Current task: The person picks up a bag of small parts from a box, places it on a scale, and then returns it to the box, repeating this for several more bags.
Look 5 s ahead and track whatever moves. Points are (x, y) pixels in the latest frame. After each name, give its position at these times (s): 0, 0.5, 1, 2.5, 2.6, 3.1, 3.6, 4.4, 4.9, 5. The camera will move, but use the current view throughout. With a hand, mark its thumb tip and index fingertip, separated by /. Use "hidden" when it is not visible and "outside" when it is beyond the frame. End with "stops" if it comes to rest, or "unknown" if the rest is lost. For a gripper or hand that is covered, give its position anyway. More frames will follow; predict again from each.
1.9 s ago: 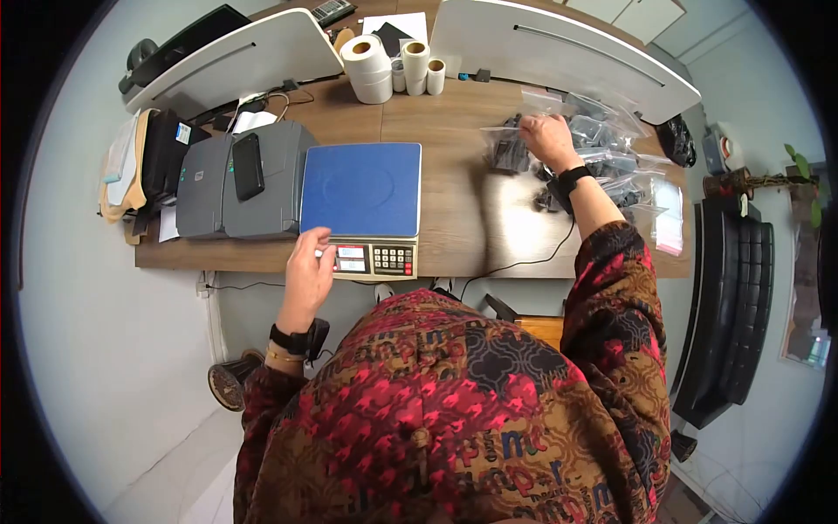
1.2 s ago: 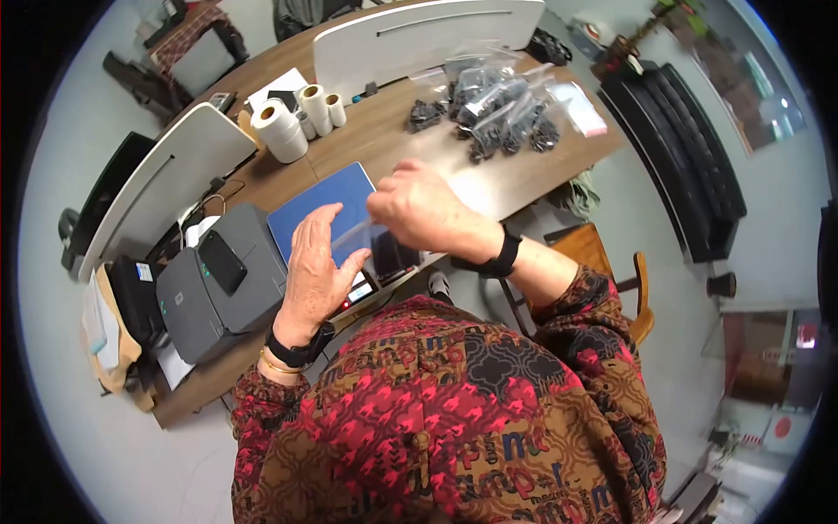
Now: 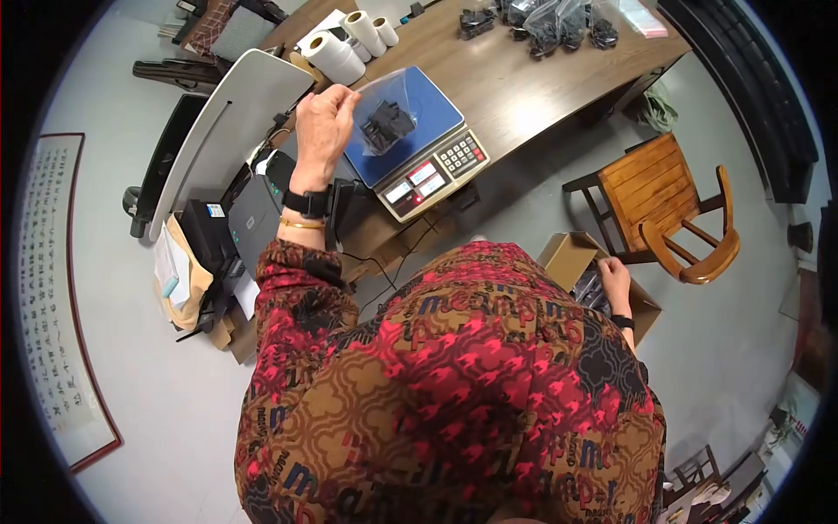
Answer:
clear zip bag of blocky black parts: (386, 122) (391, 119) (392, 119) (422, 111) stops
left hand: (358, 95)/(353, 102) (363, 94)/(357, 97) (371, 88)/(364, 89) (378, 253)/(370, 248) (379, 261)/(370, 255) (382, 267)/(370, 264) (382, 271)/(370, 266) (376, 268)/(369, 265) (378, 270)/(371, 265) (378, 274)/(371, 266)
right hand: (602, 260)/(604, 262) (595, 288)/(597, 291) (592, 287)/(592, 289) (592, 291)/(591, 296) (587, 302)/(586, 307) (569, 344)/(565, 349) (568, 350)/(565, 353) (571, 310)/(570, 313) (572, 321)/(572, 326) (571, 319)/(571, 324)

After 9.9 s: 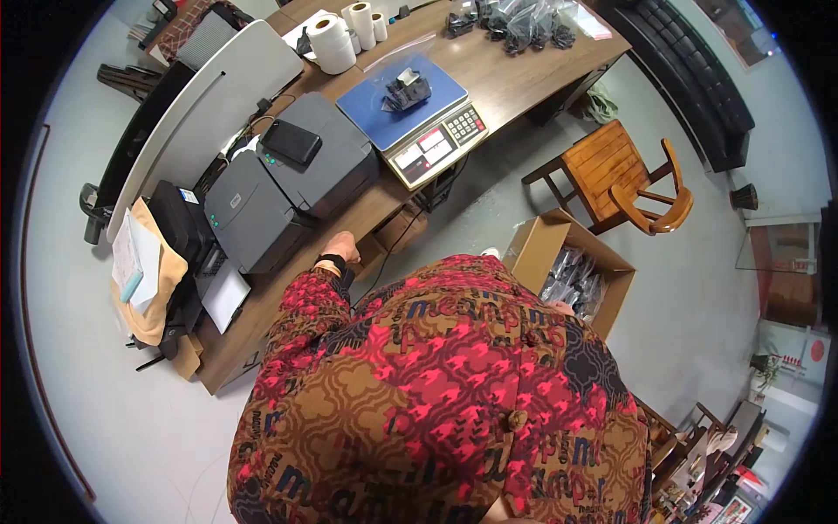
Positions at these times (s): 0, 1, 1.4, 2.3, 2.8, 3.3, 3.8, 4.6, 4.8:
left hand: (357, 261)/(348, 250) (358, 261)/(347, 249) (356, 258)/(349, 249) (358, 260)/(348, 251) (354, 252)/(347, 245) (358, 253)/(349, 246) (379, 258)/(368, 255) (403, 239)/(393, 241) (397, 239)/(387, 242)
right hand: (547, 303)/(544, 306) (546, 304)/(543, 306) (546, 305)/(544, 307) (543, 306)/(540, 314) (547, 310)/(543, 315) (554, 315)/(555, 314) (566, 302)/(566, 300) (565, 311)/(566, 308) (560, 312)/(561, 310)

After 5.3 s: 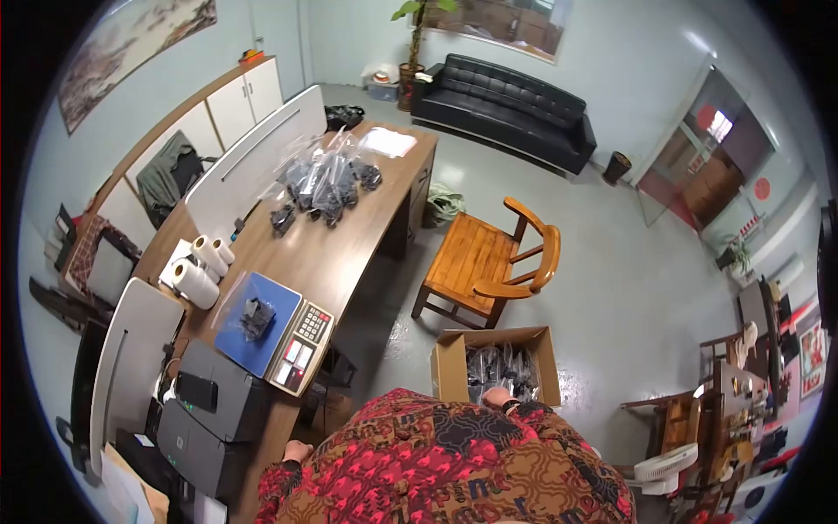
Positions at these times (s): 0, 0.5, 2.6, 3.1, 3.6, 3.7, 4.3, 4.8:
left hand: (312, 447)/(306, 452) (313, 449)/(308, 450) (224, 362)/(223, 362) (213, 320)/(210, 320) (229, 299)/(221, 294) (231, 299)/(222, 294) (232, 294)/(226, 294) (226, 294)/(220, 295)

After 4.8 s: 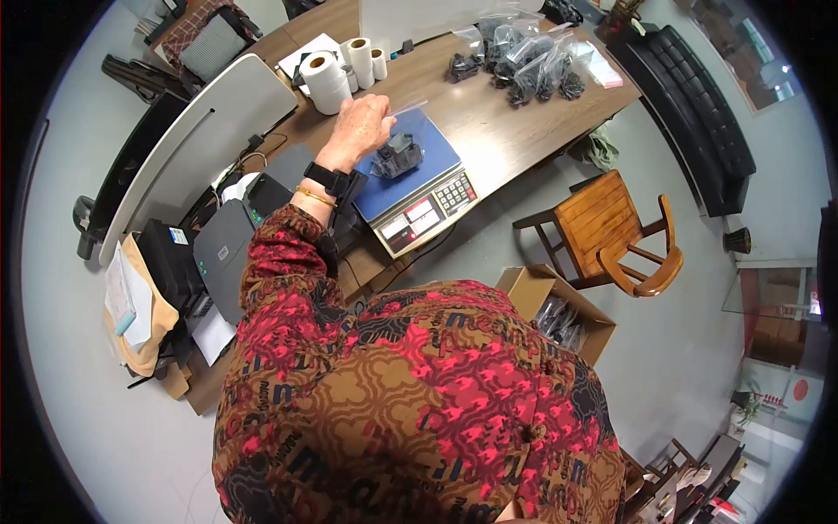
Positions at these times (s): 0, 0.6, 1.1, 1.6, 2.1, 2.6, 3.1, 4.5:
clear zip bag of blocky black parts: (395, 153) (417, 156) (529, 233) (560, 315) (580, 349) (570, 388) (552, 350) hidden
left hand: (392, 118)/(381, 115) (407, 117)/(397, 116) (532, 201)/(529, 199) (573, 314)/(574, 313) (556, 292)/(573, 287) (401, 242)/(405, 231) (351, 264)/(351, 253) (341, 325)/(334, 326)
right hand: (538, 342)/(538, 347) (536, 349)/(532, 352) (586, 320)/(590, 315) (576, 334)/(576, 334) (591, 363)/(593, 365) (577, 396)/(577, 398) (554, 362)/(552, 365) (518, 386)/(513, 389)

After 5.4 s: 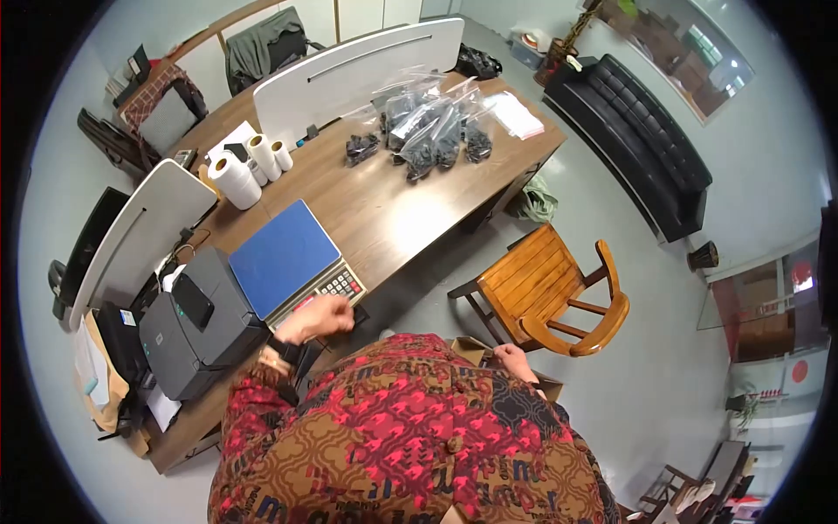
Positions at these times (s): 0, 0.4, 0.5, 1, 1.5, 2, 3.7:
clear zip bag of small black parts: (419, 159) (419, 159) (419, 159) (419, 159) (409, 155) (320, 154) (262, 258)
left hand: (351, 324)/(349, 322) (388, 157)/(385, 157) (394, 146)/(390, 146) (412, 136)/(412, 132) (406, 125)/(408, 126) (305, 112)/(299, 111) (237, 235)/(235, 235)
right hand: (495, 350)/(495, 353) (487, 308)/(486, 312) (487, 299)/(487, 303) (500, 226)/(500, 231) (490, 180)/(490, 181) (485, 212)/(484, 214) (473, 379)/(475, 385)

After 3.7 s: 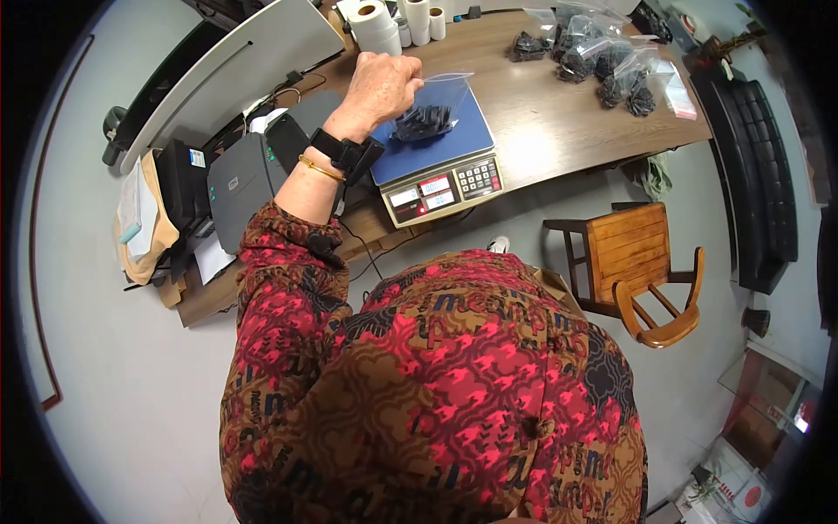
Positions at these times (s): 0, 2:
left hand: (419, 81)/(414, 80) (368, 233)/(363, 227)
right hand: (567, 321)/(565, 327) (533, 354)/(532, 359)

